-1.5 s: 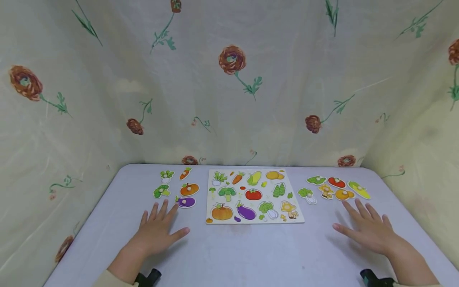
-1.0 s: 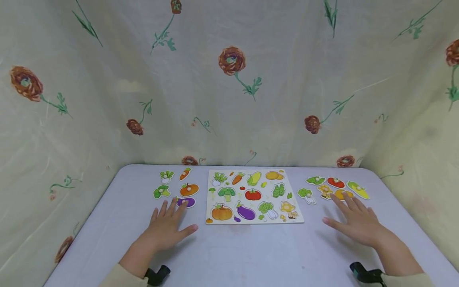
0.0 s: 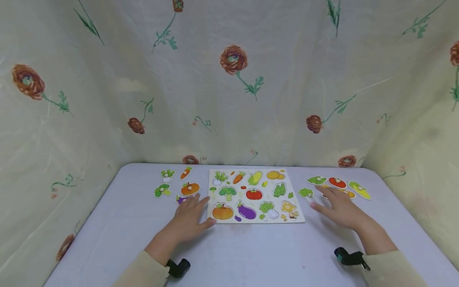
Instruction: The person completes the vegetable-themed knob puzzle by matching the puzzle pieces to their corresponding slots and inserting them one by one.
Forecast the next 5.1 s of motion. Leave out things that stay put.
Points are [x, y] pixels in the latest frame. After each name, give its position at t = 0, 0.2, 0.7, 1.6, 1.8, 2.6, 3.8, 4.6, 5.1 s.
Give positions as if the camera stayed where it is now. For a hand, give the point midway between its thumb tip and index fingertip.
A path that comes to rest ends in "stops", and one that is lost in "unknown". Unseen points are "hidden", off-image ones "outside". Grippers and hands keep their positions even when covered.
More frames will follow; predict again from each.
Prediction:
green and white cabbage puzzle piece: [308, 195] [308, 195] [308, 195] [307, 195] [308, 195] [310, 197] [278, 202] [268, 209] [268, 209]
right hand: [315, 192] [313, 192] [310, 190] [310, 192] [311, 192] [313, 194] [284, 198] [275, 204] [274, 205]

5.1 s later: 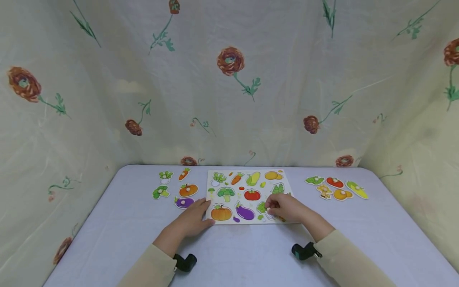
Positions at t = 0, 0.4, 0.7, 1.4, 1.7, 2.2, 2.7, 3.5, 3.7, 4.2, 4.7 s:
right hand: [273, 206] [273, 206] [273, 206] [281, 199] [292, 194] [307, 190] [323, 180] [326, 183] [325, 185] stops

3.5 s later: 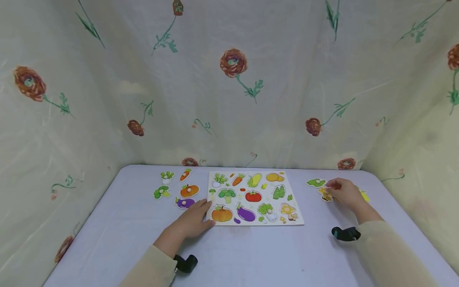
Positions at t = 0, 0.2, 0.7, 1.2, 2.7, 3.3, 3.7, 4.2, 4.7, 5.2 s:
yellow-orange mushroom puzzle piece: [326, 194] [326, 194] [325, 193] [325, 194] [313, 197] [296, 204] [289, 210] stops
right hand: [328, 186] [327, 187] [326, 189] [326, 190] [312, 191] [298, 198] [292, 202] [291, 207] stops

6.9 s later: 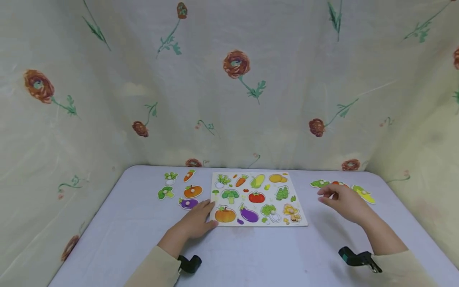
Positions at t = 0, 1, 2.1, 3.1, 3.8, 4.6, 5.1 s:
orange-brown potato puzzle piece: hidden [348, 199] [348, 199] [348, 200] [340, 188] [310, 178] [290, 175]
right hand: [321, 195] [347, 187] [348, 193] [347, 194] [340, 184] [312, 174] [294, 172]

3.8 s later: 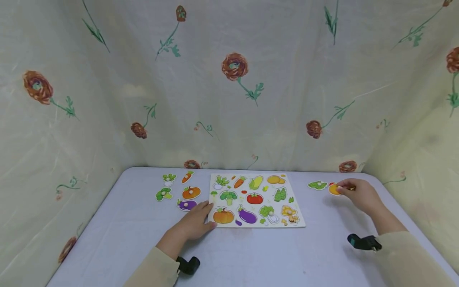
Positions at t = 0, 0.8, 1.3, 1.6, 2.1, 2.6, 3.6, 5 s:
orange-brown potato puzzle piece: [338, 189] [308, 179] [288, 177] [282, 175] [276, 179] stops
right hand: [337, 185] [310, 175] [292, 173] [287, 173] [282, 175] [281, 176] [280, 176] [306, 174]

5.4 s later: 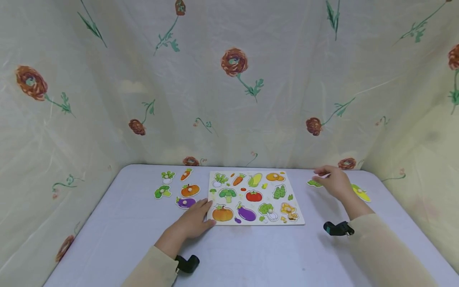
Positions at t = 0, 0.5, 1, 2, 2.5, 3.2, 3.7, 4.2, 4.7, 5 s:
green pea pod puzzle piece: [315, 183] [315, 183] [316, 183] [315, 185] [314, 184] [301, 187] [287, 190] [280, 192] stops
right hand: [316, 173] [320, 175] [320, 179] [319, 180] [318, 179] [303, 181] [291, 182] [284, 186] stops

